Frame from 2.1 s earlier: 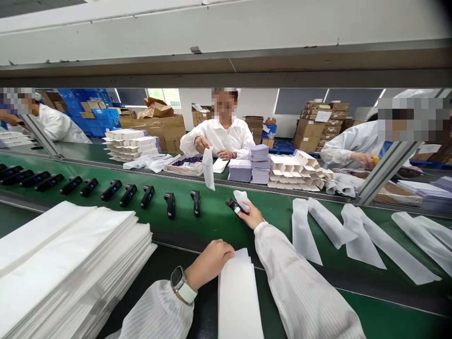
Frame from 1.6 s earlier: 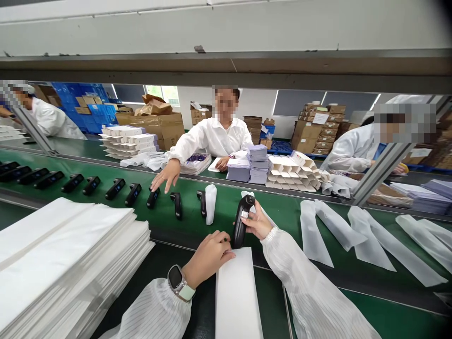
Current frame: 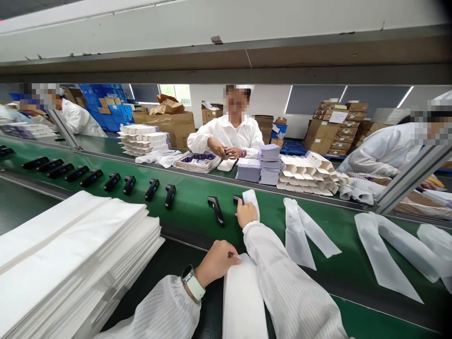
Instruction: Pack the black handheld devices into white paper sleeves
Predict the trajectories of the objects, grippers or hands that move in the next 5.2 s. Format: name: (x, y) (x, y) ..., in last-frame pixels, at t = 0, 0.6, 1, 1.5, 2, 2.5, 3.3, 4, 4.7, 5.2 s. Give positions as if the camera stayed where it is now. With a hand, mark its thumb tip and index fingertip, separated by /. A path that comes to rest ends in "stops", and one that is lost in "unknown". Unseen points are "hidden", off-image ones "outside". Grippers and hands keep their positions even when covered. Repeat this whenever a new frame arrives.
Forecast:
black handheld device: (237, 202) (248, 217) (244, 240) hidden hidden hidden hidden hidden hidden hidden
black handheld device: (216, 209) (216, 209) (216, 209) (216, 209) (254, 211) (260, 214) (239, 264) hidden hidden hidden
black handheld device: (152, 189) (152, 189) (152, 189) (152, 189) (152, 189) (152, 189) (152, 189) (152, 189) (219, 204) (253, 212)
white paper sleeve: (243, 298) (242, 301) (241, 290) (263, 255) (421, 273) stops
white paper sleeve: hidden hidden hidden (242, 308) (245, 303) (249, 301) (250, 294) (286, 229) (351, 249) (351, 249)
left hand: (241, 259)/(239, 264) (243, 258)/(237, 261) (243, 243)/(238, 247) (238, 238)/(237, 231) (242, 275)/(235, 266) (239, 258)/(239, 258) (243, 243)/(236, 248) (242, 255)/(239, 236) (236, 258)/(233, 269) (242, 260)/(237, 264)
right hand: (235, 211)/(238, 202) (249, 221)/(260, 195) (246, 224)/(246, 217) (262, 212)/(259, 221) (257, 217)/(258, 207) (259, 208)/(264, 194) (244, 228)/(241, 237) (285, 213)/(284, 207) (226, 216)/(227, 205) (264, 204)/(275, 187)

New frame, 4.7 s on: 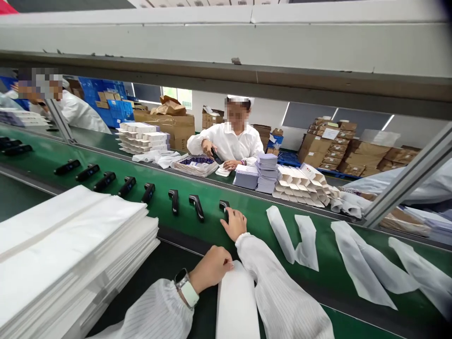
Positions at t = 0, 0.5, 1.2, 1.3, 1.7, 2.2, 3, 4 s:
black handheld device: (225, 209) (267, 217) hidden hidden (256, 275) hidden hidden hidden
black handheld device: (197, 207) (197, 207) (197, 207) (197, 207) (197, 207) (197, 207) (260, 227) hidden
white paper sleeve: (237, 301) (239, 303) (240, 311) (240, 311) (246, 307) (289, 244) (442, 290) (442, 290)
white paper sleeve: hidden hidden hidden hidden hidden (238, 311) (240, 310) (274, 268)
left hand: (233, 265)/(229, 276) (239, 268)/(234, 271) (244, 271)/(238, 274) (246, 271)/(240, 273) (245, 249)/(242, 257) (237, 286)/(233, 273) (242, 264)/(236, 265) (241, 255)/(238, 244)
right hand: (223, 222)/(225, 211) (263, 212)/(273, 196) (272, 233)/(284, 216) (264, 233)/(273, 218) (251, 259)/(238, 261) (292, 207)/(291, 214) (259, 222)/(269, 204) (271, 220)/(264, 234)

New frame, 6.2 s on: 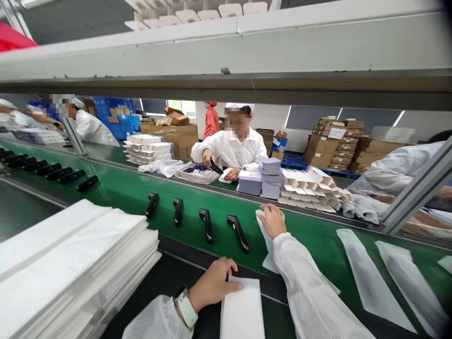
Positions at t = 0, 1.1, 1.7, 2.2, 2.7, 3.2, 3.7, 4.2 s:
black handheld device: (238, 232) (295, 242) (258, 255) hidden hidden hidden hidden hidden
black handheld device: (206, 224) (206, 224) (206, 224) (206, 224) (267, 238) (265, 232) (243, 275) hidden
white paper sleeve: (270, 243) (333, 265) stops
white paper sleeve: (242, 309) (243, 335) (251, 336) (280, 281) (355, 279) stops
white paper sleeve: hidden hidden hidden outside (244, 335) (245, 334) (248, 325) (279, 268)
left hand: (242, 287)/(238, 274) (245, 280)/(245, 286) (252, 278)/(245, 283) (245, 270)/(243, 256) (242, 291)/(236, 293) (244, 284)/(241, 286) (245, 266)/(240, 270) (240, 261)/(238, 251)
right hand: (259, 212)/(259, 211) (300, 241)/(309, 225) (264, 240)/(260, 234) (282, 230)/(274, 233) (265, 234)/(266, 228) (272, 224)/(279, 209) (248, 245)/(244, 244) (275, 222)/(268, 228)

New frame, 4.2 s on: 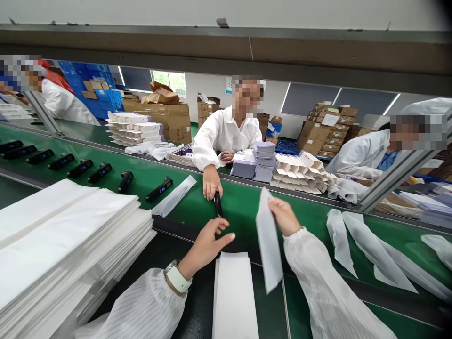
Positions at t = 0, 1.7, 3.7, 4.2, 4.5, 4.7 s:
black handheld device: (160, 189) (176, 193) hidden hidden hidden hidden
white paper sleeve: (268, 240) (357, 274) stops
white paper sleeve: (234, 297) (213, 297) (227, 248) stops
white paper sleeve: hidden hidden hidden hidden (227, 263) (228, 282)
left hand: (233, 236)/(231, 228) (236, 271)/(233, 263) (239, 269)/(237, 260) unknown
right hand: (266, 201)/(259, 207) (198, 192)/(202, 185) unknown

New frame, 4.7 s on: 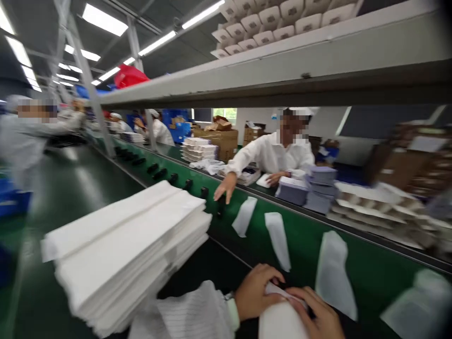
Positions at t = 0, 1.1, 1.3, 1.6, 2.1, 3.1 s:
black handheld device: (204, 194) (204, 194) (204, 194) (204, 194) (204, 194) (334, 253)
white paper sleeve: (281, 318) (290, 325) stops
left hand: (290, 304)/(289, 289) (294, 298)/(292, 301) (293, 296)/(284, 303) (293, 294)/(280, 300) (294, 304)/(283, 306) (296, 303)/(289, 306)
right hand: (298, 301)/(291, 297) (302, 300)/(296, 304) (302, 299)/(302, 312) (299, 307)/(297, 310) (301, 297)/(299, 298) (317, 250)/(332, 225)

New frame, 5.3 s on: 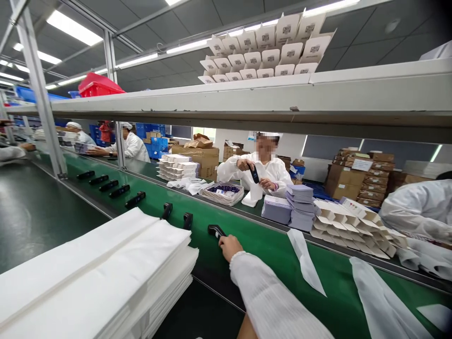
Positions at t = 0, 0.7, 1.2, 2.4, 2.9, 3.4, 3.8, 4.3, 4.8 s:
black handheld device: (218, 234) (337, 280) (330, 288) hidden hidden hidden hidden hidden hidden
black handheld device: (188, 221) (188, 221) (188, 221) (188, 221) (188, 221) (279, 261) (376, 312) outside outside
white paper sleeve: hidden outside outside (376, 336) (393, 313) (393, 313) (393, 313) (393, 313) hidden
left hand: (305, 326)/(301, 328) (294, 336)/(298, 338) outside (303, 318)/(297, 298) outside outside (295, 338)/outside outside outside
right hand: (219, 246)/(218, 245) (326, 285)/(332, 255) (321, 298)/(325, 256) (334, 270)/(324, 276) (268, 265)/(263, 251) (287, 272)/(287, 251) (373, 299)/(372, 275) outside/(428, 325) (435, 314)/(423, 289)

